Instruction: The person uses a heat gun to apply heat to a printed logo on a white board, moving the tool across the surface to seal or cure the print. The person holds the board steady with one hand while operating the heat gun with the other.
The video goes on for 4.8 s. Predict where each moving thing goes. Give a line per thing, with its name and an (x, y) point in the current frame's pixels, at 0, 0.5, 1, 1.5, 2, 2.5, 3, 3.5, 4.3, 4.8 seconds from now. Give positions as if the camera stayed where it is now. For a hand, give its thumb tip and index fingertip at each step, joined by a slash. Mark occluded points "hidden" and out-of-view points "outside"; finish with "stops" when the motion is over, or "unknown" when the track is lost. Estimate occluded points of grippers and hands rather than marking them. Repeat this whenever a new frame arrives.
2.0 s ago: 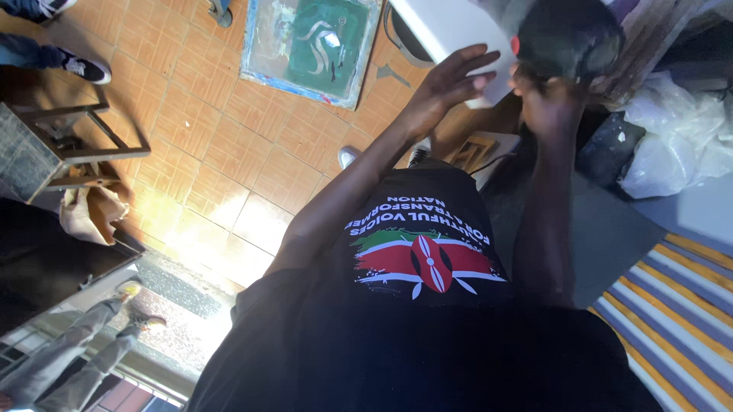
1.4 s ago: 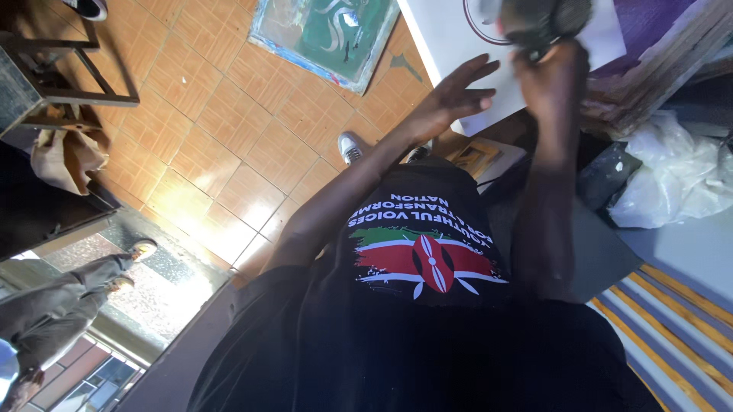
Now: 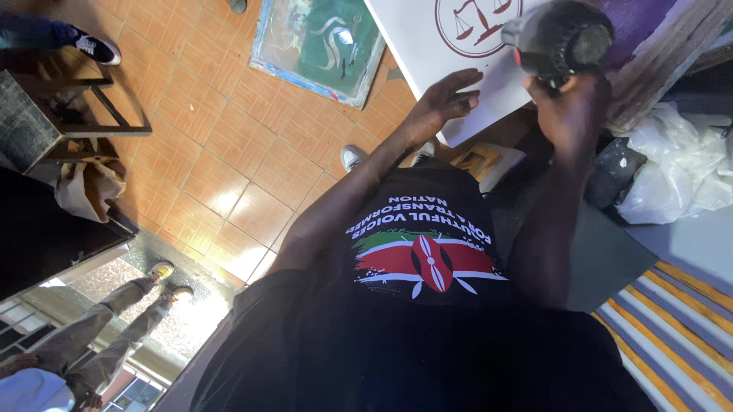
black hair-dryer-style heat gun: (561, 40) (529, 6) (544, 14) (512, 44) (563, 42) (490, 11) (548, 32) (552, 32) (541, 44) (479, 34)
left hand: (474, 104)/(478, 73) (466, 109)/(472, 81) (465, 96)/(473, 64) (466, 98)/(471, 73) (442, 93)/(450, 78) (455, 98)/(460, 83) (453, 90)/(461, 78) (458, 91)/(464, 78) (486, 99)/(492, 81) (452, 113)/(461, 94)
right hand: (522, 82)/(539, 91) (499, 31)/(508, 41) (523, 29)/(545, 23) (481, 84)/(499, 86) (524, 85)/(540, 82) (467, 41)/(475, 32) (505, 60)/(530, 54) (501, 61)/(517, 42) (505, 79)/(525, 66) (457, 73)/(478, 70)

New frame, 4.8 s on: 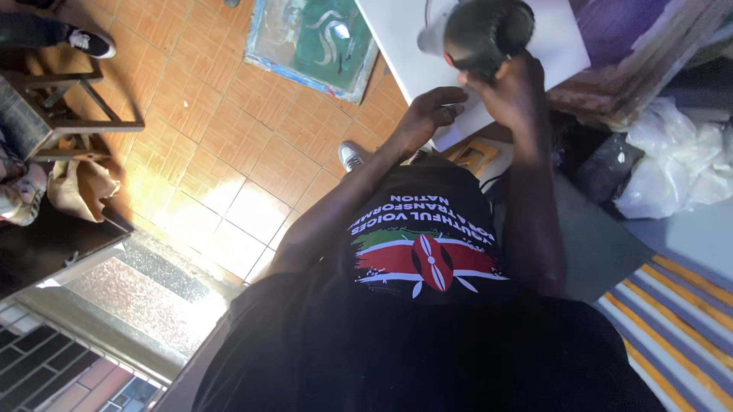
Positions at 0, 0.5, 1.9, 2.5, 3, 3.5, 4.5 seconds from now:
black hair-dryer-style heat gun: (484, 34) (545, 1) (536, 3) (541, 14) outside (559, 8) hidden
left hand: (456, 114)/(465, 94) (468, 100)/(473, 84) (482, 89)/(488, 73) (483, 87)/(489, 62) (491, 66)/(484, 11) (519, 86)/(516, 30) (570, 52)/outside
right hand: (462, 74)/(483, 71) (523, 2)/outside (521, 22)/(538, 12) (515, 42)/(530, 30) outside (533, 43)/(556, 38) unknown

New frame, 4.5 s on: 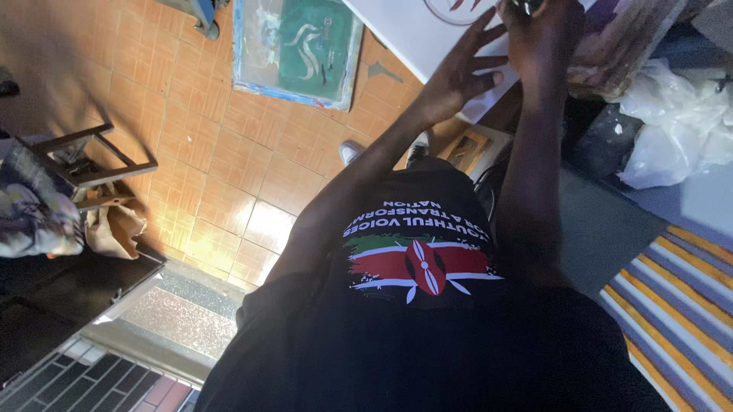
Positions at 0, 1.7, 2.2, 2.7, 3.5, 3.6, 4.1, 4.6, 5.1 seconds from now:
black hair-dryer-style heat gun: hidden (388, 161) (299, 155) (370, 131) (366, 140) (363, 130) (322, 146) (349, 112) (327, 145)
left hand: (502, 74)/(489, 11) (310, 144)/(330, 141) (256, 174)/(266, 179) (317, 146)/(336, 136) (323, 150)/(356, 144) (319, 142)/(351, 137) (288, 164)/(320, 148) (309, 137)/(337, 126) (305, 179)/(323, 158)

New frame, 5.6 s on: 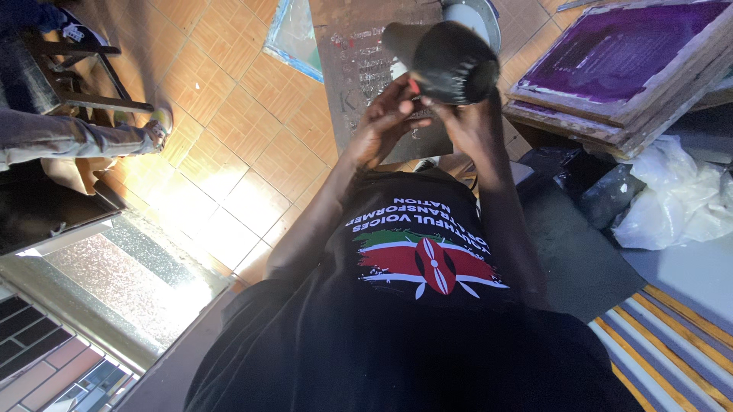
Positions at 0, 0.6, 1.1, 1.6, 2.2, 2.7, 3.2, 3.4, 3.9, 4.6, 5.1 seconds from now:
black hair-dryer-style heat gun: (449, 63) (408, 78) (414, 57) (443, 100) (414, 94) (448, 66) (440, 106) (464, 88) (420, 98) (426, 80) (458, 103)
left hand: (409, 107)/(418, 75) (365, 91)/(390, 81) (369, 77)/(392, 79) (403, 116)/(411, 115) (381, 116)/(402, 103) (408, 97)/(426, 83) (410, 133)/(421, 112) (430, 114)/(438, 94) (397, 129)/(406, 114) (402, 118)/(408, 97) (425, 142)/(431, 99)
right hand: (432, 98)/(438, 79) (402, 112)/(405, 97) (397, 97)/(406, 77) (423, 130)/(435, 109) (406, 122)/(411, 119) (422, 103)/(436, 83) (418, 132)/(430, 126) (432, 113)/(447, 110) (411, 129)/(416, 116) (409, 116)/(419, 93) (441, 138)/(445, 128)

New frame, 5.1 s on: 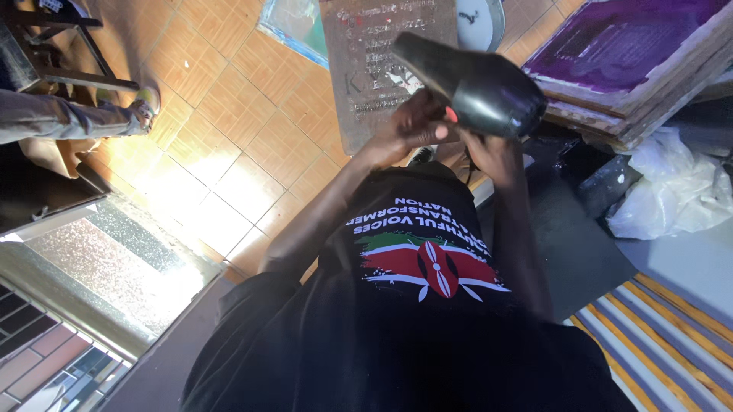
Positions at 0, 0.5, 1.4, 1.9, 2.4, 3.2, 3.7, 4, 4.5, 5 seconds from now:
black hair-dryer-style heat gun: (481, 89) (425, 101) (486, 98) (458, 70) (466, 67) (490, 44) (444, 74) (496, 77) (600, 117) outside
left hand: (448, 129)/(453, 84) (399, 141)/(401, 93) (444, 141)/(444, 94) (393, 110)/(397, 80) (408, 108)/(412, 86) (461, 167)/(472, 146) (390, 159)/(376, 157) (359, 137)/(335, 134) (451, 140)/(445, 110) (568, 124)/(562, 96)
right hand: (458, 125)/(463, 114) (398, 136)/(407, 119) (456, 126)/(473, 109) (431, 107)/(445, 83) (438, 97)/(456, 77) (457, 85)/(480, 55) (423, 110)/(436, 90) (457, 113)/(458, 105) (543, 134)/(536, 124) (689, 107)/(691, 101)

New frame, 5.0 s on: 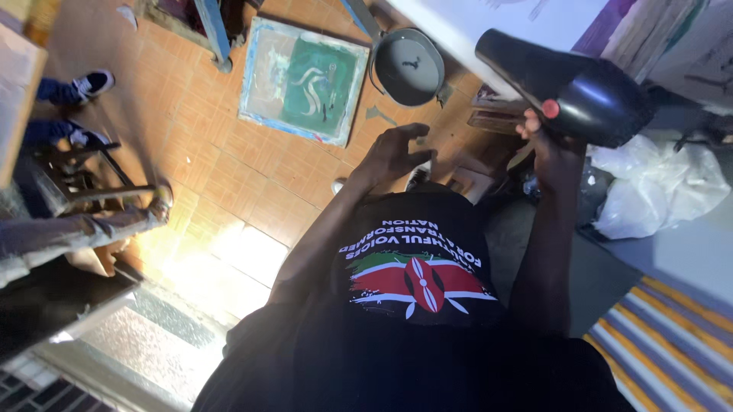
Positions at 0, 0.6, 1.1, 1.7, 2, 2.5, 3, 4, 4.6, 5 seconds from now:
black hair-dryer-style heat gun: (575, 92) (442, 81) (290, 120) (357, 117) (314, 126) (363, 123) (283, 116) (294, 132) (309, 113) (317, 111)
left hand: (431, 154)/(426, 128) (392, 144)/(382, 118) (296, 184)/(284, 168) (306, 176)/(299, 162) (310, 182)/(307, 176) (310, 191)/(304, 183) (308, 190)/(304, 183) (299, 186)/(286, 158) (328, 197)/(300, 146) (336, 202)/(310, 146)
right hand: (525, 121)/(531, 113) (424, 112)/(443, 103) (289, 149)/(331, 160) (342, 151)/(359, 139) (305, 159)/(334, 149) (356, 154)/(387, 158) (280, 130)/(288, 118) (290, 167)/(311, 156) (303, 144)/(324, 141) (320, 146)/(333, 137)

